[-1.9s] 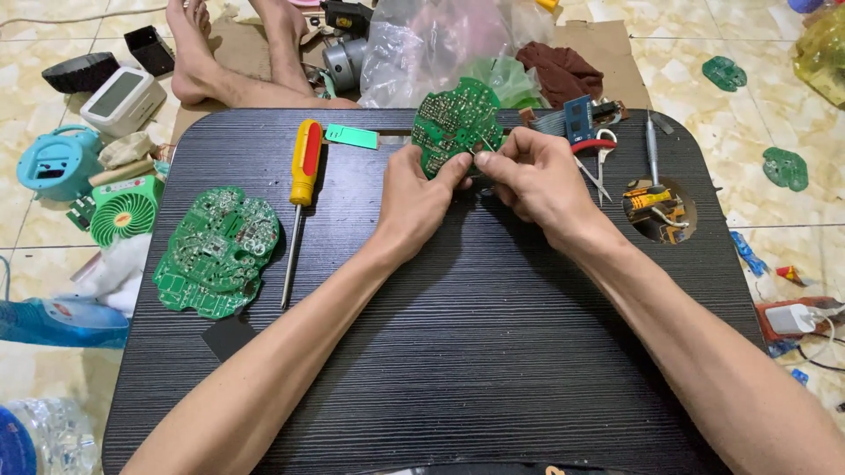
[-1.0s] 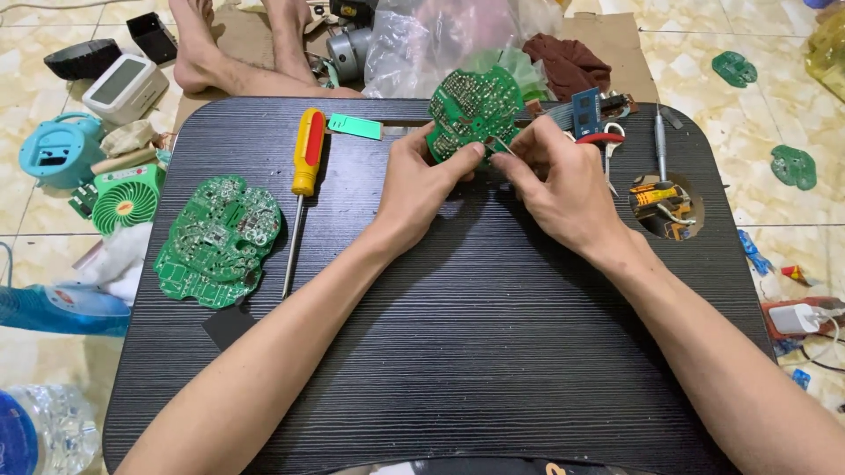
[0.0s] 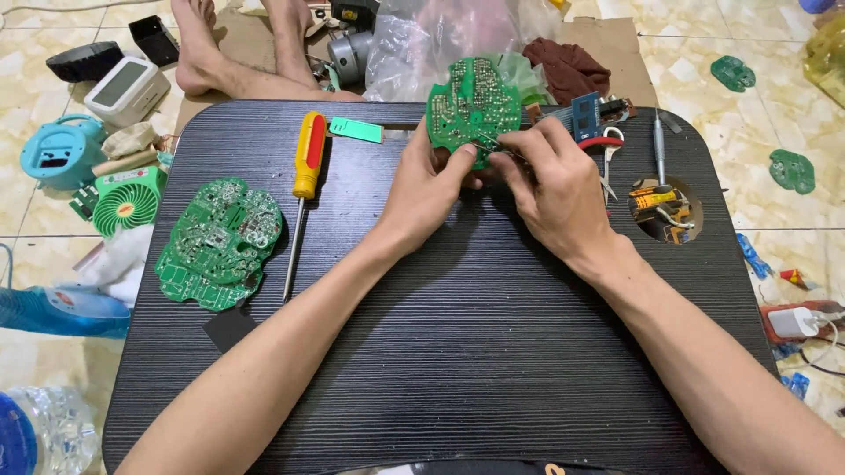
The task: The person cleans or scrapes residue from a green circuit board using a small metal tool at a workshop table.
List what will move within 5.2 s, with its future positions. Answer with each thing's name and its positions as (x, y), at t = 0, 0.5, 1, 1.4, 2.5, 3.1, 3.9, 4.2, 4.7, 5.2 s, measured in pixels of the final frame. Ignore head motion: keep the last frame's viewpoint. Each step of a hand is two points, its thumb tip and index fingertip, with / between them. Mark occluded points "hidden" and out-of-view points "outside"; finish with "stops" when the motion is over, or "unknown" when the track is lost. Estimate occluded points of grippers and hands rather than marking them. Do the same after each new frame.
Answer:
metal tweezers: (510, 156) hidden hidden hidden (502, 206) stops
red-handled cutting pliers: (591, 146) (591, 146) (591, 146) (591, 146) (553, 160) (510, 153) stops
left hand: (468, 147)/(464, 115) (472, 154)/(478, 133) (479, 154)/(480, 137) (481, 151)/(481, 139) (464, 142)/(461, 127) (478, 149)/(468, 124) (481, 155)/(475, 138) (484, 154)/(476, 142) stops
right hand: (492, 152)/(500, 141) (481, 153)/(491, 148) (488, 153)/(493, 158) (490, 150)/(491, 162) (555, 173)/(559, 151) (517, 157)/(505, 134) (506, 162)/(514, 150) (503, 165)/(508, 154) (503, 163)/(506, 156) (509, 163)/(514, 152)

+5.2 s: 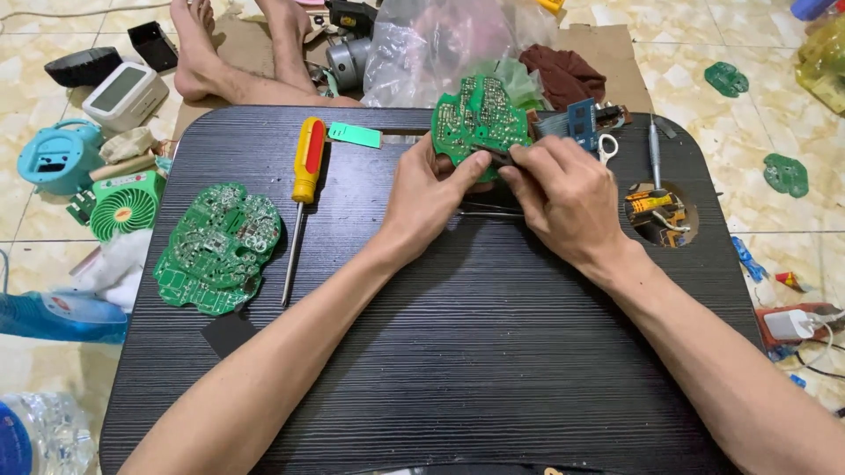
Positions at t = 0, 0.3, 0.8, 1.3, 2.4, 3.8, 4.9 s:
green circuit board: (481, 123) (474, 124) (468, 122) (455, 108) (444, 106) (461, 114) (459, 122)
metal tweezers: (499, 211) (499, 211) (499, 211) (499, 211) (502, 176) stops
red-handled cutting pliers: (508, 158) (503, 161) (500, 167) (539, 158) (571, 175) stops
left hand: (485, 153)/(476, 140) (488, 153)/(476, 139) (483, 160)/(463, 141) (441, 119)/(454, 121) (455, 136)/(442, 129) (468, 147)/(457, 146) (467, 148)/(464, 157)
right hand: (506, 166)/(511, 155) (501, 168)/(506, 158) (496, 174)/(504, 171) (539, 166)/(540, 148) (501, 186)/(507, 166) (490, 156)/(492, 164) (487, 154)/(492, 166)

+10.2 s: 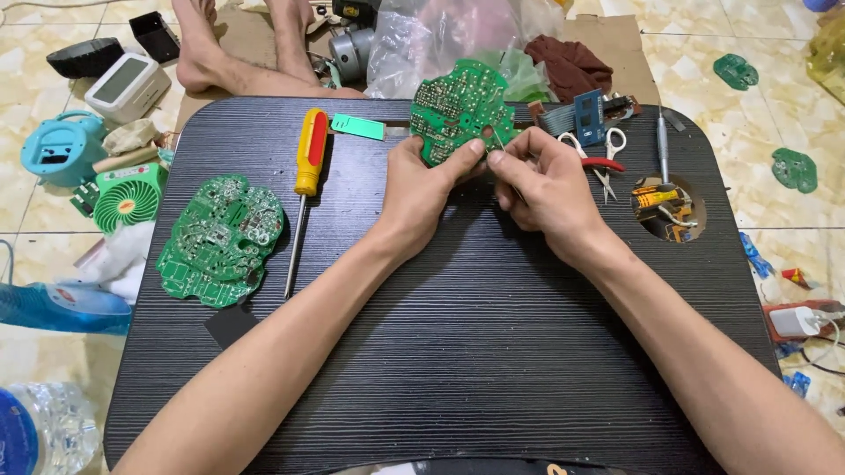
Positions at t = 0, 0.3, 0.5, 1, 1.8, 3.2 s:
left hand: (481, 138)/(461, 146) (486, 140)/(466, 150) (486, 144)/(468, 153) (489, 142)/(468, 147) (489, 149)/(477, 162) (485, 145)/(472, 156)

